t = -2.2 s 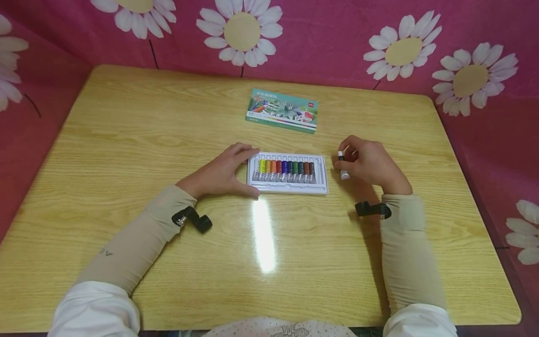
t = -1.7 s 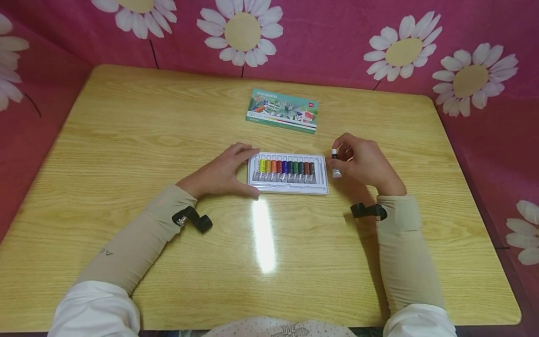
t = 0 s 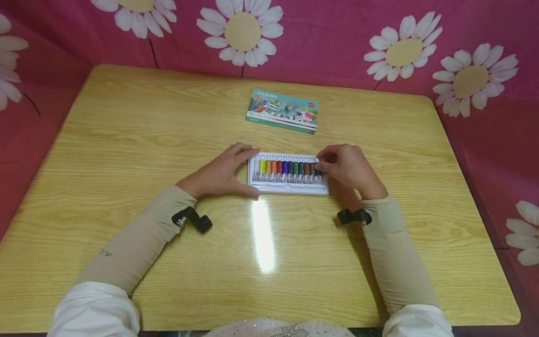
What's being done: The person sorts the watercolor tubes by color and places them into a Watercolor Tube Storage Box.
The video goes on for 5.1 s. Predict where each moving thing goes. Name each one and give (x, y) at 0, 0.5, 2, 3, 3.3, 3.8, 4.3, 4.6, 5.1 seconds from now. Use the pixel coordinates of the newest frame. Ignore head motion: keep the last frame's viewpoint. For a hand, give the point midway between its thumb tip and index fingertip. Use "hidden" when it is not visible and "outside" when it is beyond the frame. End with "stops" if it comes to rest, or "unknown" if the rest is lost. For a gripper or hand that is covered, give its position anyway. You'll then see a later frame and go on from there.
black watercolor tube: (318, 168) (318, 169) (318, 170) (318, 170) (318, 169) (314, 170) (326, 172) (345, 173) (370, 176)
white tray of watercolor tubes: (288, 173) (288, 173) (288, 173) (288, 173) (288, 173) (285, 174) (297, 172) (317, 171) (342, 169)
right hand: (318, 163) (319, 164) (312, 167) (312, 166) (308, 162) (299, 176) (311, 177) (331, 177) (352, 176)

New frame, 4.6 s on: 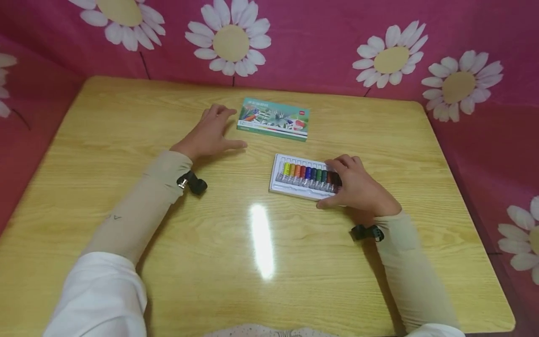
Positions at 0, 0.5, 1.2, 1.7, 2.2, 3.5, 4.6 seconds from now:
black watercolor tube: (336, 180) (361, 182) (372, 181) (363, 177) (354, 177) (344, 178) (328, 175)
white tray of watercolor tubes: (308, 178) (333, 175) (345, 173) (336, 168) (327, 168) (316, 174) (300, 172)
green illustrated watercolor box: (273, 119) (275, 120) (272, 125) (254, 142) (251, 154) (253, 163) (263, 168)
left hand: (248, 130) (266, 114) (273, 128) (256, 142) (252, 154) (254, 161) (265, 168)
right hand: (322, 183) (343, 182) (355, 180) (345, 175) (337, 175) (326, 180) (313, 178)

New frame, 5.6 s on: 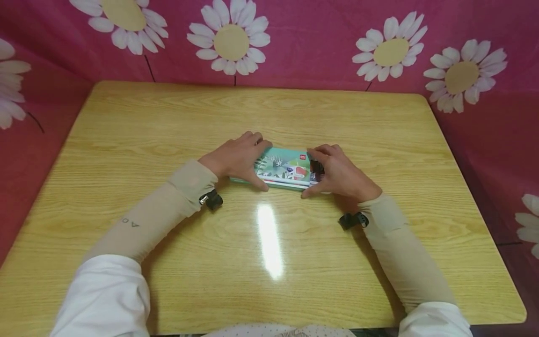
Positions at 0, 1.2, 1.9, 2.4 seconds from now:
right hand: (306, 173) (287, 173) (305, 169) (304, 179)

